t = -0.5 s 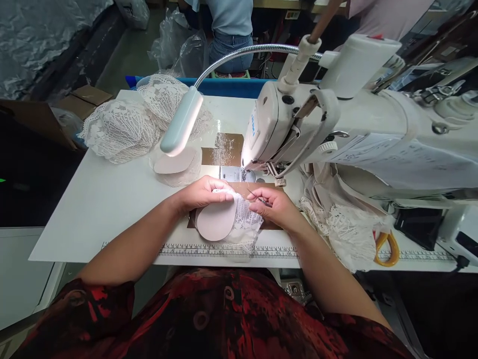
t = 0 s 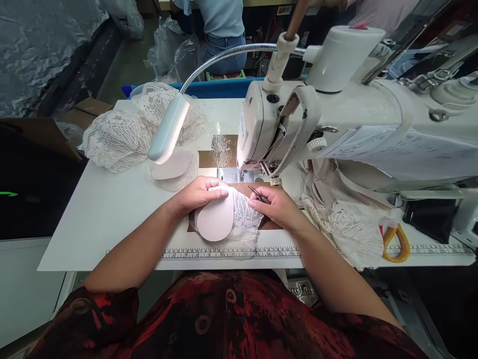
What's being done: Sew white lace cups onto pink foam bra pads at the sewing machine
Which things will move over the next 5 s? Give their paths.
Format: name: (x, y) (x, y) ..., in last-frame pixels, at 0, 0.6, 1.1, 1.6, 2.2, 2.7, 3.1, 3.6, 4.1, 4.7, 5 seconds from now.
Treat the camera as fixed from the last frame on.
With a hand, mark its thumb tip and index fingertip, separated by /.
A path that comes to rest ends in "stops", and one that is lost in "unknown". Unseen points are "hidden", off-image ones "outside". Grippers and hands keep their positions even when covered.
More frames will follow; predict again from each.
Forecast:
pink foam bra pad with white lace cup: (224, 215) (226, 204) (226, 201) (224, 193) (222, 186) (222, 179) (229, 213) (228, 243) (230, 239) (229, 239) (228, 236)
pink foam bra pad with white lace cup: (172, 168) (172, 168) (172, 168) (172, 168) (172, 168) (172, 168) (172, 168) (172, 168) (172, 168) (172, 168) (191, 182)
dark metal thread snips: (258, 195) (252, 201) (249, 201) (247, 203) (245, 201) (247, 197) (249, 197) (249, 211) (245, 206) (241, 203) (245, 213)
left hand: (231, 192)/(229, 195) (233, 185)/(235, 180) (228, 202)/(239, 194) (221, 194)/(239, 185) (222, 188)/(237, 178) (225, 182)/(229, 172) (228, 224)/(234, 224) (222, 214)/(228, 215) (232, 211)/(234, 212) (234, 215)/(230, 223) (206, 185)/(205, 179)
right hand: (249, 202)/(254, 205) (255, 200)/(247, 200) (254, 200)/(244, 193) (256, 203)/(244, 194) (254, 200)/(243, 191) (253, 198)/(240, 187) (240, 200)/(234, 188) (238, 218)/(230, 196) (242, 211)/(234, 202) (238, 203)/(236, 205) (237, 217)/(230, 204)

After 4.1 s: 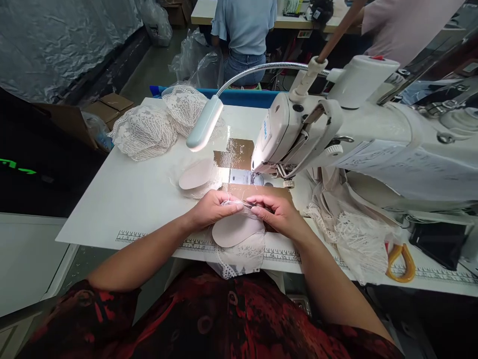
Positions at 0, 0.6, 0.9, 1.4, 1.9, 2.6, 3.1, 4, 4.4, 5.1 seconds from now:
pink foam bra pad with white lace cup: (238, 233) (238, 234) (236, 231) (269, 238) (264, 237) stops
pink foam bra pad with white lace cup: (197, 176) (197, 176) (202, 179) (210, 206) (215, 218) stops
dark metal thread snips: (255, 204) (252, 202) (254, 212) (263, 201) (248, 196) (245, 196) (245, 199) (243, 196) (241, 196) (250, 192)
left hand: (244, 207)/(244, 209) (246, 211)/(239, 219) (222, 180)/(220, 175) (224, 185)/(219, 188) (229, 199)/(234, 187) (237, 201)/(238, 204) (238, 202)/(232, 204) (237, 198)/(231, 202) (236, 200)/(223, 205) (235, 194)/(232, 202)
right hand: (253, 208)/(245, 201) (250, 201)/(246, 203) (247, 215)/(241, 201) (254, 206)/(249, 201) (236, 202)/(240, 207) (243, 200)/(237, 195) (238, 200)/(235, 198) (239, 196)/(239, 198) (237, 199)/(236, 198) (241, 196)/(243, 201)

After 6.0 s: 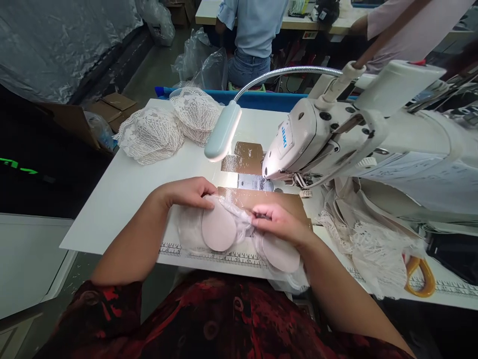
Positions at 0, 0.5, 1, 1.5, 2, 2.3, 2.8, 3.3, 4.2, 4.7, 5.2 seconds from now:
pink foam bra pad with white lace cup: (280, 252) (279, 252) (277, 249) (277, 253) (276, 253) (277, 254) (279, 251) (280, 250) (200, 102) (195, 112) (195, 112)
pink foam bra pad with white lace cup: (220, 226) (232, 231) (228, 227) (229, 229) (227, 235) (227, 238) (230, 232) (229, 233) (150, 126) (155, 131) (150, 132)
dark metal thread snips: (261, 214) (258, 202) (266, 197) (253, 203) (250, 205) (252, 206) (267, 205) (300, 232) (269, 214) (251, 203) (449, 244)
left hand: (219, 211)/(215, 209) (245, 210)/(245, 204) (247, 207)/(246, 208) (248, 207)/(246, 208) (251, 216)/(231, 215) (251, 218)/(230, 215) (234, 180)/(241, 198) (233, 195)/(237, 199) (148, 125)/(149, 110) (164, 142)/(153, 121) (207, 193)/(216, 173)
right hand: (250, 218)/(254, 224) (246, 207)/(250, 212) (266, 196)/(253, 190) (250, 207)/(246, 203) (249, 211)/(246, 209) (248, 209)/(248, 211) (256, 207)/(258, 209) (287, 233)/(292, 236) (194, 124)/(184, 114) (255, 208)/(239, 199) (429, 238)/(425, 230)

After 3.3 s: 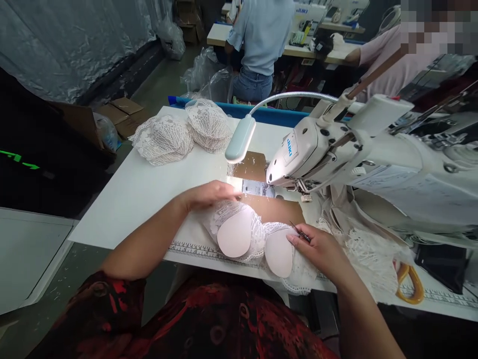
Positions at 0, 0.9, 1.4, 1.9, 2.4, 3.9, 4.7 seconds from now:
pink foam bra pad with white lace cup: (281, 254) (211, 112) (205, 120) stops
pink foam bra pad with white lace cup: (235, 232) (167, 131) (170, 135) (165, 136) stops
dark metal thread snips: (302, 234) (270, 216) (253, 206) (403, 242) (366, 286) (236, 222) (319, 233)
pink foam bra pad with white lace cup: hidden hidden hidden hidden hidden (223, 237) (260, 243)
pink foam bra pad with white lace cup: hidden hidden hidden (396, 259) (361, 264) (207, 209) (207, 209)
left hand: (242, 196)/(243, 201) (166, 129)/(169, 117) (177, 146)/(168, 126) (217, 194)/(226, 176) (352, 240)/(344, 244) (230, 243)/(242, 212) (264, 237)/(279, 227)
right hand: (289, 235)/(293, 239) (208, 131)/(200, 123) (259, 211)/(245, 202) (415, 244)/(412, 237) (360, 284)/(355, 283) (238, 226)/(228, 222) (260, 235)/(256, 235)

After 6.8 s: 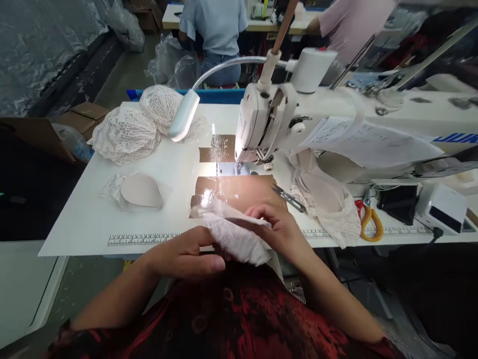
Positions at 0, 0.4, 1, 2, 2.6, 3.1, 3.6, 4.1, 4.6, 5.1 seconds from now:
pink foam bra pad with white lace cup: (238, 236) (234, 239) (234, 227) (216, 230) (218, 232) (222, 233) (221, 225) (215, 184) (224, 192) (220, 174)
left hand: (222, 254)/(238, 245) (229, 240)/(241, 221) (214, 203)/(228, 216) (220, 237)/(220, 228) (221, 228)/(222, 224) (227, 227)/(223, 228) (221, 202)/(219, 206) (237, 185)/(234, 189) (238, 188)/(240, 188) (234, 178)/(239, 177)
right hand: (253, 226)/(256, 227) (237, 244)/(236, 232) (254, 217)/(252, 225) (225, 233)/(224, 233) (225, 221)/(229, 228) (227, 218)/(231, 224) (239, 204)/(240, 207) (253, 183)/(247, 184) (247, 189)/(238, 192) (248, 184)/(237, 179)

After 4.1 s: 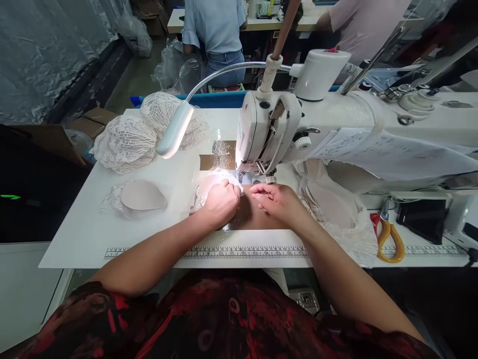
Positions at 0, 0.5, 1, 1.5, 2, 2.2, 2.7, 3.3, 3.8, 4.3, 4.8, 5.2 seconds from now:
pink foam bra pad with white lace cup: (214, 195) (223, 205) (220, 185) (219, 180) (215, 179) (201, 187) (180, 202) (180, 202) (170, 201) (123, 206) stops
pink foam bra pad with white lace cup: (140, 197) (140, 197) (140, 197) (140, 197) (140, 197) (140, 197) (125, 208) (219, 224) (402, 274) (213, 258) (229, 253) (228, 239)
left hand: (238, 195)/(235, 199) (239, 200)/(241, 200) (235, 189)/(241, 186) (232, 188)/(241, 179) (233, 188)/(236, 175) (222, 195)/(222, 179) (108, 215)/(114, 226) (206, 223)/(196, 241) (181, 214)/(185, 200) (201, 252)/(214, 230) (202, 285)/(226, 215) (203, 252)/(216, 233)
right hand: (255, 196)/(248, 196) (248, 200)/(239, 202) (251, 195)/(239, 188) (252, 198)/(239, 191) (250, 195)/(239, 186) (250, 195)/(240, 187) (235, 208)/(233, 188) (229, 222)/(227, 223) (454, 284)/(388, 242) (228, 272)/(230, 274) (223, 255)/(227, 251) (234, 226)/(248, 220)

